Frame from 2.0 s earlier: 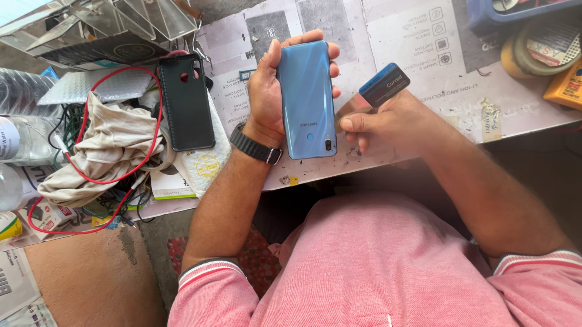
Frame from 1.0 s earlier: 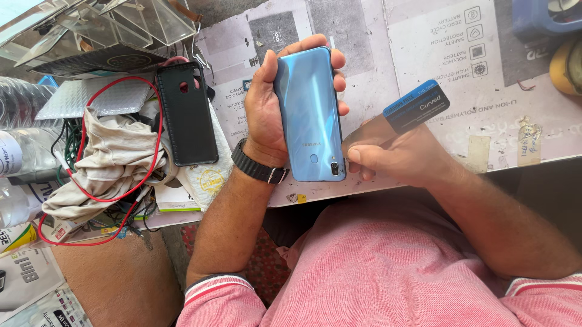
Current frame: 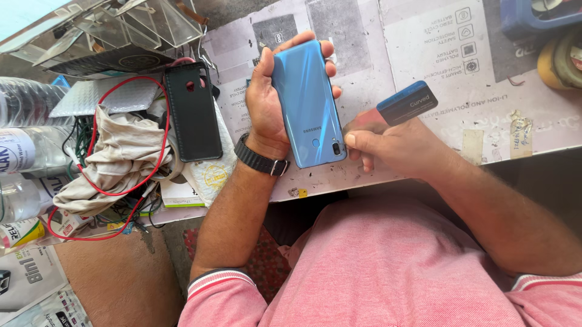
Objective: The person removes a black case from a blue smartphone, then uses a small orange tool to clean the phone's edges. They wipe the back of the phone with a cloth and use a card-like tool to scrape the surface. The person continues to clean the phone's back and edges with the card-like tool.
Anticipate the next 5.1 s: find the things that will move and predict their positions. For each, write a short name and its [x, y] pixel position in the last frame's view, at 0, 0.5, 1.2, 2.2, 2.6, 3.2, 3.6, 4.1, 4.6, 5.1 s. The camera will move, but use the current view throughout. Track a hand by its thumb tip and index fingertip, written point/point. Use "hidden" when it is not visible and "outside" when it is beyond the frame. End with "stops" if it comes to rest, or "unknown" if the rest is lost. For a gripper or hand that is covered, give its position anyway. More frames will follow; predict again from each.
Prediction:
blue Samsung smartphone: [308, 104] [307, 101] [331, 113] [312, 94] [299, 84] [297, 82] [295, 80] stops
thin metal pry card with blue-black handle: [389, 112] [414, 112] [468, 39] [412, 91] [401, 105] [393, 114] [389, 115] stops
left hand: [262, 49]/[307, 32] [259, 47]/[303, 29] [220, 102]/[328, 83] [293, 88]/[336, 60] [274, 75]/[319, 51] [272, 73]/[312, 47] [270, 73]/[311, 45] [270, 73]/[308, 42] [270, 74]/[308, 42] [264, 73]/[303, 41]
right hand: [348, 137]/[347, 143] [365, 132]/[360, 133] [396, 99]/[387, 88] [384, 113]/[380, 106] [374, 127]/[374, 121] [368, 134]/[367, 127] [365, 137]/[368, 135] [363, 137]/[366, 135] [362, 137]/[365, 134] [362, 132]/[363, 130]

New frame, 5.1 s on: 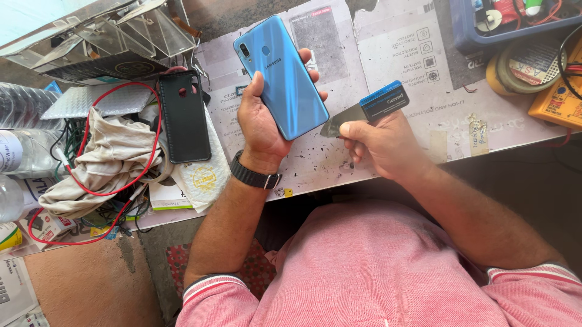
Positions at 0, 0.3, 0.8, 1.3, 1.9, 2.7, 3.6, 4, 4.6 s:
blue Samsung smartphone: [281, 78] [276, 76] [271, 72] [271, 76] [290, 85] [311, 98] [319, 108] [315, 102] [317, 103]
thin metal pry card with blue-black handle: [365, 110] [367, 103] [361, 99] [361, 106] [372, 86] [374, 110] [377, 96] [377, 102] [378, 110]
left hand: [255, 73]/[289, 47] [250, 72]/[280, 45] [246, 73]/[276, 42] [246, 72]/[284, 52] [274, 79]/[306, 62] [308, 96]/[318, 86] [298, 93]/[344, 93] [284, 78]/[339, 88] [289, 78]/[344, 87]
right hand: [345, 127]/[345, 126] [345, 115]/[344, 106] [339, 109]/[336, 107] [338, 115]/[335, 114] [350, 101]/[343, 104] [345, 125]/[342, 129] [351, 122]/[358, 129] [351, 111]/[350, 120] [348, 124]/[346, 137]

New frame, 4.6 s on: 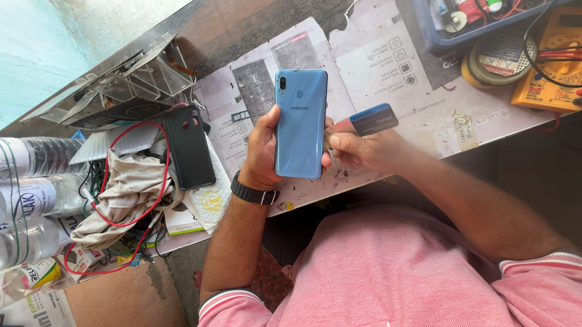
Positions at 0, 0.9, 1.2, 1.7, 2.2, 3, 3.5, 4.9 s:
blue Samsung smartphone: [300, 124] [296, 120] [298, 118] [297, 117] [301, 120] [297, 113] [299, 120] [296, 113]
thin metal pry card with blue-black handle: [360, 123] [357, 125] [359, 113] [355, 110] [359, 110] [359, 112] [353, 122] [350, 119]
left hand: [271, 104]/[323, 107] [267, 101]/[319, 104] [268, 100]/[319, 102] [267, 100]/[316, 99] [274, 102]/[316, 101] [268, 97]/[314, 97] [276, 104]/[318, 101] [297, 135]/[318, 110]
right hand: [333, 139]/[334, 151] [332, 133]/[324, 137] [334, 129]/[333, 140] [335, 128]/[338, 141] [341, 126]/[342, 132] [344, 122]/[343, 130] [335, 134]/[336, 146] [332, 118]/[332, 136]

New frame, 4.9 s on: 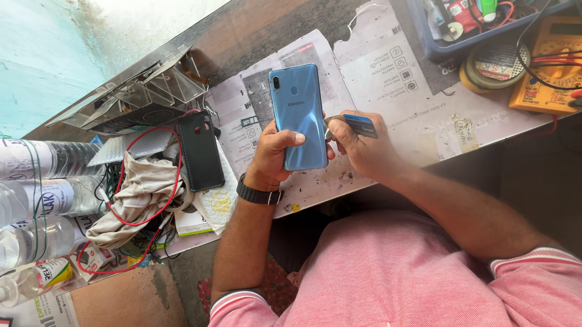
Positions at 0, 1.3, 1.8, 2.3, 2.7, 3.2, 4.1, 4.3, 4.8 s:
blue Samsung smartphone: [299, 117] [310, 121] [308, 124] [312, 125] [316, 126] [316, 126] [310, 137] [310, 133] [303, 122]
thin metal pry card with blue-black handle: [351, 124] [362, 105] [360, 99] [361, 98] [363, 103] [366, 104] [362, 149] [365, 142] [365, 131]
left hand: [300, 138]/[320, 115] [309, 145]/[332, 117] [306, 144]/[330, 123] [308, 145]/[333, 123] [316, 145]/[339, 121] [314, 146]/[337, 122] [302, 163]/[332, 132] [300, 154]/[333, 129] [285, 118]/[325, 109]
right hand: [333, 122]/[334, 140] [342, 101]/[330, 114] [340, 98]/[337, 115] [343, 98]/[339, 115] [346, 99]/[339, 116] [347, 101]/[340, 118] [338, 143]/[338, 154] [340, 136]/[339, 152] [347, 131]/[345, 146]

